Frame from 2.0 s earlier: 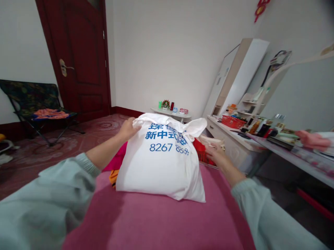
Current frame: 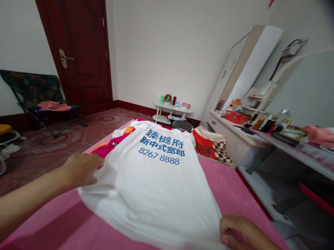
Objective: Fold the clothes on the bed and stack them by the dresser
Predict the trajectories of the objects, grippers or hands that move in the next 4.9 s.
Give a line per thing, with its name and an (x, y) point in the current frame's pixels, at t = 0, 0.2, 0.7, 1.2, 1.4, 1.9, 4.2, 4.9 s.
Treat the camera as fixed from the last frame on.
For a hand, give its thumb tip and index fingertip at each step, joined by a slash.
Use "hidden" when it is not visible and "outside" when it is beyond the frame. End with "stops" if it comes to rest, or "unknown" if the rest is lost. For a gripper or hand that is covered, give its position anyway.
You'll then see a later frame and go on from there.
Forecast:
white T-shirt with blue lettering: (157, 179) (159, 178) (156, 169) (154, 171) (154, 172) (154, 172) (168, 176) (172, 183)
left hand: (103, 172)/(107, 164) (143, 168)/(147, 158) (166, 169)/(166, 157) (164, 170)/(165, 159) (144, 179)/(150, 170) (113, 166)/(112, 166) unknown
right hand: (217, 228)/(222, 237) (197, 186)/(195, 186) (174, 154)/(176, 151) (172, 151)/(174, 146) (173, 151)/(174, 147) (174, 151)/(174, 147) (183, 206)/(175, 183) outside

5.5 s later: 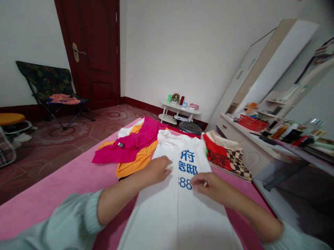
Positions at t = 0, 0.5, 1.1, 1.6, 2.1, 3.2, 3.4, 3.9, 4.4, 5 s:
white T-shirt with blue lettering: (178, 186) (175, 177) (176, 179) (175, 178) hidden (178, 177) stops
left hand: (170, 177)/(171, 169) (173, 167)/(170, 157) (173, 167)/(172, 157) unknown
right hand: (197, 190)/(192, 189) (176, 142)/(176, 142) (193, 145)/(192, 144) (168, 133)/(171, 128) unknown

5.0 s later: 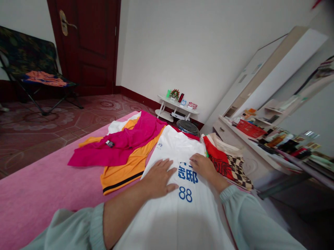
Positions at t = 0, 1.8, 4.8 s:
white T-shirt with blue lettering: (177, 186) (170, 196) (169, 189)
left hand: (178, 187)/(179, 171) (167, 159)/(169, 153) (185, 179)/(189, 179)
right hand: (194, 160)/(192, 161) (184, 137)/(189, 131) (184, 150)/(183, 141)

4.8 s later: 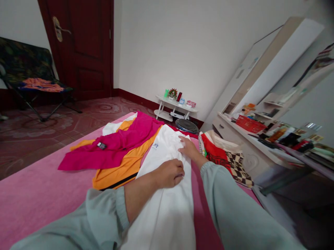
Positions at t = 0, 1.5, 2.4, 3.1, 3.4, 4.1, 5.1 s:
white T-shirt with blue lettering: (166, 189) (169, 184) (169, 185) (170, 183) (168, 189) outside outside
left hand: (182, 178)/(185, 178) (180, 169)/(182, 159) (180, 169)/(180, 159) (179, 168)/(171, 148) (175, 159)/(170, 145) (153, 215)/(163, 194) outside
right hand: (181, 149)/(180, 140) (190, 138)/(191, 133) (171, 128)/(171, 127) (182, 142)/(188, 140) (179, 149)/(183, 143) (193, 249)/(185, 228) outside

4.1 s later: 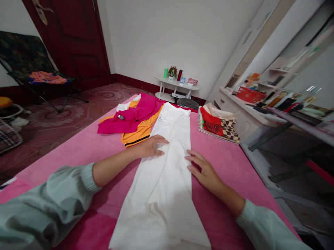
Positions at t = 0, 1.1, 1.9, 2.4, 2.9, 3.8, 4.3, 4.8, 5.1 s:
white T-shirt with blue lettering: (167, 170) (168, 172) (167, 173) (172, 162) (175, 132) (174, 155) (171, 152) (167, 155) (168, 154)
left hand: (164, 153)/(169, 144) (145, 183)/(154, 181) (136, 179)/(150, 179) unknown
right hand: (189, 165)/(184, 159) (191, 192)/(187, 193) (194, 204)/(185, 193) (199, 223)/(188, 218) (196, 120)/(195, 124) (189, 153)/(185, 152) (178, 142)/(173, 140) (173, 147)/(169, 143) (172, 148)/(167, 144)

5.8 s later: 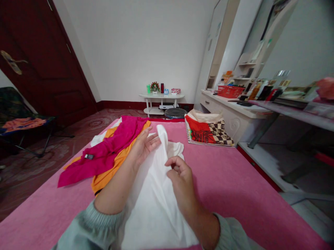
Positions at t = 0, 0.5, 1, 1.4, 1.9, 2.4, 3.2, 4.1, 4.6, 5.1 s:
white T-shirt with blue lettering: (156, 193) (159, 192) (161, 192) (161, 190) (161, 190) (161, 189) (163, 191) (155, 197) (162, 189) (159, 193)
left hand: (151, 130)/(153, 129) (160, 153)/(163, 146) (166, 156)/(166, 146) (168, 159)/(169, 148) (170, 159)/(170, 146) (171, 162)/(171, 150) (158, 151)/(154, 143) (155, 202)/(162, 196) (157, 154)/(156, 144) (148, 194)/(149, 172)
right hand: (170, 175)/(167, 166) (183, 168)/(176, 163) (178, 151)/(175, 148) (171, 150)/(171, 151) (176, 149)/(176, 153) unknown

